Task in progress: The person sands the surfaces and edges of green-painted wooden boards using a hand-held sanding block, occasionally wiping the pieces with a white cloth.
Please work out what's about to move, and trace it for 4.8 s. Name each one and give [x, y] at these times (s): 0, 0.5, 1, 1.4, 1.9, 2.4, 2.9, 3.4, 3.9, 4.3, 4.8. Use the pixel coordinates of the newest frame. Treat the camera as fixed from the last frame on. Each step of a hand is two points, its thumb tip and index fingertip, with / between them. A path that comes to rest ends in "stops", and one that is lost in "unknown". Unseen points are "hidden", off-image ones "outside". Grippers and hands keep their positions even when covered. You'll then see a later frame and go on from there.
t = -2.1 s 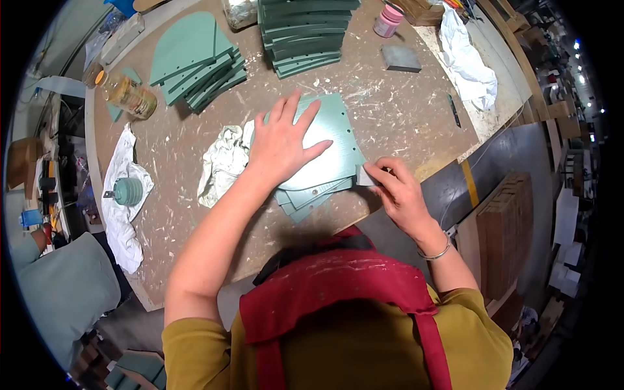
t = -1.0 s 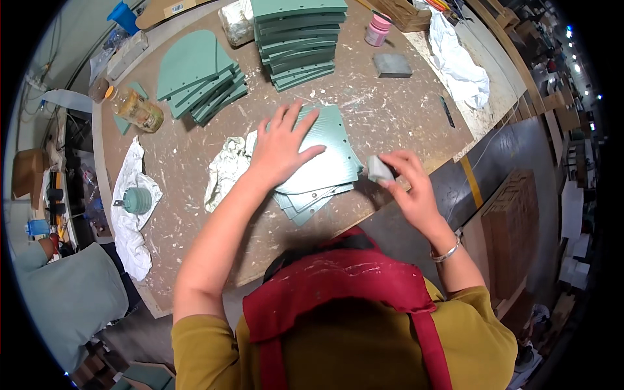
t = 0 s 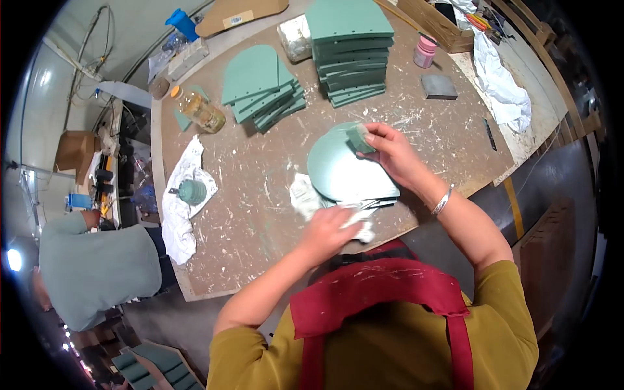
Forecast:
small grey-green sanding pad: [360, 139] [323, 195] [318, 194] [333, 180] [402, 169] [396, 170] [382, 160] [373, 163] [301, 92] [284, 99] [293, 120]
stained white wiping cloth: [317, 205] [311, 131] [338, 115] [291, 191] [286, 190] stops
green arched wooden board: [349, 166] [357, 157] [358, 157] [363, 153] [309, 142] [238, 69] [255, 78] stops
left hand: [347, 234]/[358, 224] [306, 129]/[301, 120] [336, 111]/[326, 107] [293, 166]/[283, 152] [262, 130]/[260, 126] [219, 35]/[221, 37] [247, 60]/[237, 56] [248, 58]/[235, 53] [236, 63]/[232, 65] stops
right hand: [367, 136]/[359, 130] [328, 204]/[319, 187] [319, 206]/[313, 185] [339, 192]/[334, 171] [409, 179]/[405, 160] [404, 181]/[400, 164] [387, 168]/[384, 154] [376, 169]/[373, 156] [307, 100]/[304, 86] [292, 105]/[284, 91] [299, 126]/[293, 112]

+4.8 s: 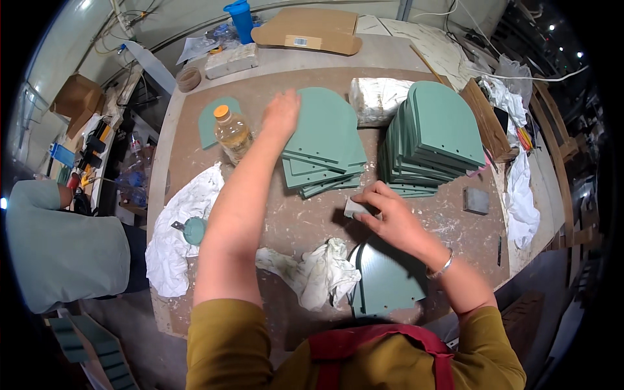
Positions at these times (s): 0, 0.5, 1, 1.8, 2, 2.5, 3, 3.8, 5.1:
small grey-green sanding pad: [355, 208] [350, 232] [342, 237] [221, 227] [216, 219] [192, 225] [202, 217] [209, 220] [205, 222]
thin putty blade with green filler: [178, 226] [178, 226] [178, 226] [193, 215] [195, 217] [191, 211] [191, 217] [186, 229] [187, 225]
left hand: [299, 96]/[292, 96] [301, 104]/[290, 96] [307, 262]/[301, 241] [191, 216]/[187, 214] [190, 216]/[188, 216] [177, 203]/[179, 208] [177, 213]/[179, 216] [183, 227]/[180, 228] [186, 218]/[184, 219]
right hand: [360, 217]/[357, 199] [352, 240]/[347, 224] [352, 233]/[341, 226] [221, 234]/[221, 220] [221, 231]/[212, 212] [204, 224]/[190, 223] [211, 220]/[201, 212] [200, 217]/[209, 220] [215, 230]/[206, 221]

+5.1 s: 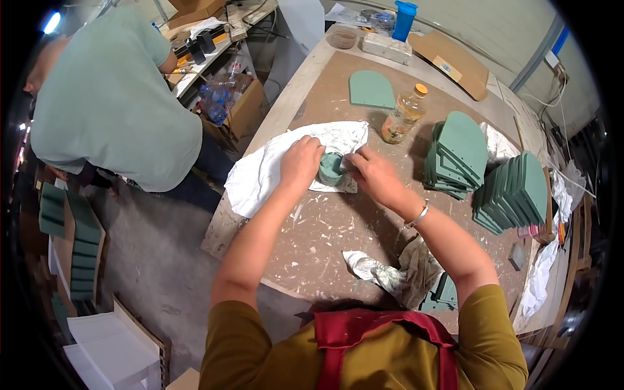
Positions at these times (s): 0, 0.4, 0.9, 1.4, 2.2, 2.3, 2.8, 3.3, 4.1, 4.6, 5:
small grey-green sanding pad: [348, 163] [458, 202] [482, 268] [445, 286] [441, 257] [446, 242] [458, 226] [470, 229] [480, 270] [480, 310] [482, 298]
green arched wooden board: [449, 286] [449, 286] [449, 286] [455, 261] [455, 267] [455, 266] [457, 268] [458, 267] [458, 266] [461, 270] [457, 276]
left hand: [322, 149]/[317, 150] [354, 188]/[351, 165] [399, 270]/[403, 253] [461, 306]/[471, 287] [461, 301]/[476, 281] [461, 302]/[473, 282] [462, 295]/[473, 278] [459, 289]/[469, 271] [457, 287]/[468, 270] [459, 276]/[470, 262] [446, 289]/[466, 277]
right hand: [353, 174]/[351, 162] [465, 205]/[457, 194] [492, 270]/[485, 260] [451, 290]/[445, 282] [450, 259]/[441, 259] [455, 245]/[448, 244] [459, 234]/[454, 229] [472, 231]/[469, 224] [482, 275]/[483, 268] [476, 317]/[484, 309] [481, 305]/[490, 293]

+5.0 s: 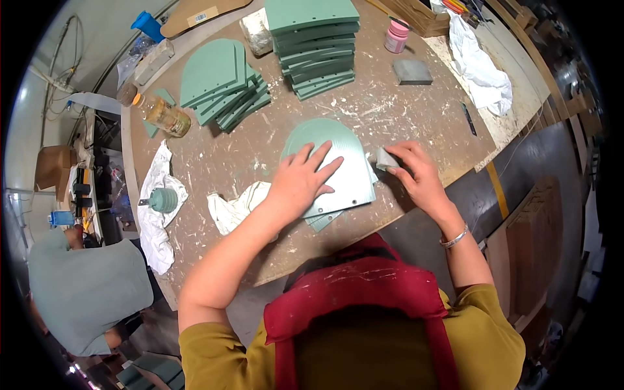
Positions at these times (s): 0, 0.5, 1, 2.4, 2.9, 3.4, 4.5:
small grey-green sanding pad: [385, 160] [319, 113] [325, 116] [371, 151] [352, 126] [379, 172] [336, 206]
left hand: [330, 190]/[341, 158] [329, 194]/[340, 161] [334, 192]/[343, 159] [331, 184]/[334, 151] [330, 184]/[333, 149] [330, 182]/[332, 149] [338, 174]/[335, 136]
right hand: [395, 167]/[391, 147] [324, 116]/[320, 107] [330, 120]/[330, 111] [382, 158]/[374, 144] [362, 133]/[353, 117] [391, 182]/[384, 163] [339, 218]/[336, 198]

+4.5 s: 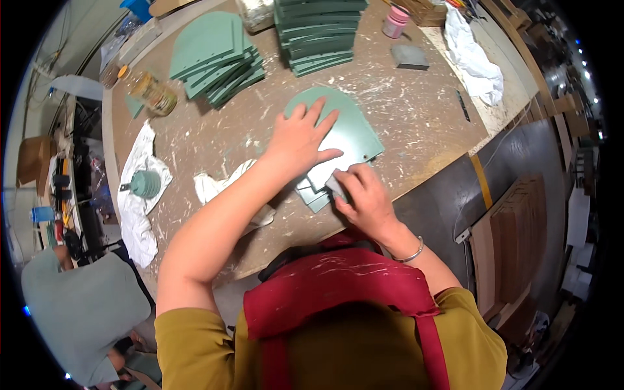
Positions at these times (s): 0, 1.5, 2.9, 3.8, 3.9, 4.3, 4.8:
small grey-green sanding pad: [336, 184] [344, 110] [309, 154] [306, 158] [305, 160] [299, 163] [295, 165]
stained white wiping cloth: [224, 191] [322, 174] [298, 95] [291, 91] [309, 81] [351, 94] [372, 104]
green arched wooden board: [331, 133] [319, 132] [335, 117] [333, 122] [334, 125] [344, 130] [338, 133]
left hand: [337, 152]/[335, 112] [316, 191]/[325, 174] [297, 99]/[283, 91] [289, 85]/[282, 90] [304, 79]/[295, 81] [351, 110]/[348, 100] [364, 108]/[357, 103]
right hand: [339, 198]/[337, 175] [351, 102]/[342, 99] [314, 157]/[303, 146] [311, 162]/[301, 153] [311, 165]/[300, 154] [305, 173]/[297, 158] [298, 174]/[293, 159]

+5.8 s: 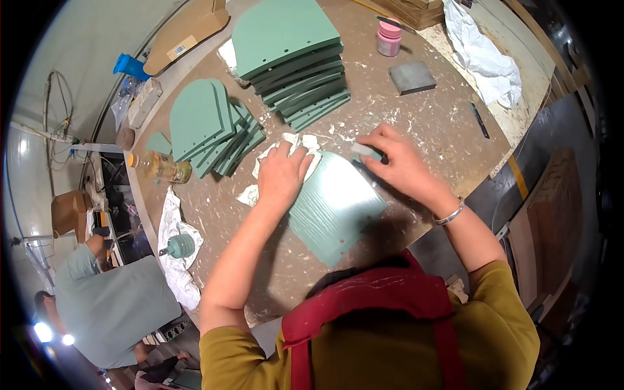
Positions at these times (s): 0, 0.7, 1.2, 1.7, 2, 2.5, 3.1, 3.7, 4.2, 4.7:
small grey-green sanding pad: [366, 151] [350, 155] [343, 198] [333, 204] [374, 118] [313, 152] [353, 187] [412, 156] [343, 179] [289, 197]
stained white wiping cloth: [288, 161] [287, 160] [301, 147] [302, 142] [333, 223] [345, 237] [246, 267] stops
green arched wooden board: [333, 203] [333, 204] [328, 202] [333, 207] [333, 207] [327, 210] [324, 198] [290, 198] [325, 208] [337, 193]
left hand: [309, 160]/[302, 153] [310, 158]/[301, 154] [300, 142]/[296, 129] [299, 123]/[292, 119] [334, 200]/[331, 188] [370, 240]/[380, 218] [323, 239]/[305, 247] [287, 222]/[277, 209] [349, 248]/[339, 220] [356, 253]/[342, 220]
right hand: [366, 160]/[362, 144] [352, 164]/[348, 146] [341, 208]/[333, 189] [334, 214]/[326, 200] [384, 112]/[368, 104] [315, 144]/[308, 144] [361, 183]/[348, 173] [426, 154]/[412, 140] [345, 187]/[340, 167] [297, 202]/[293, 193]

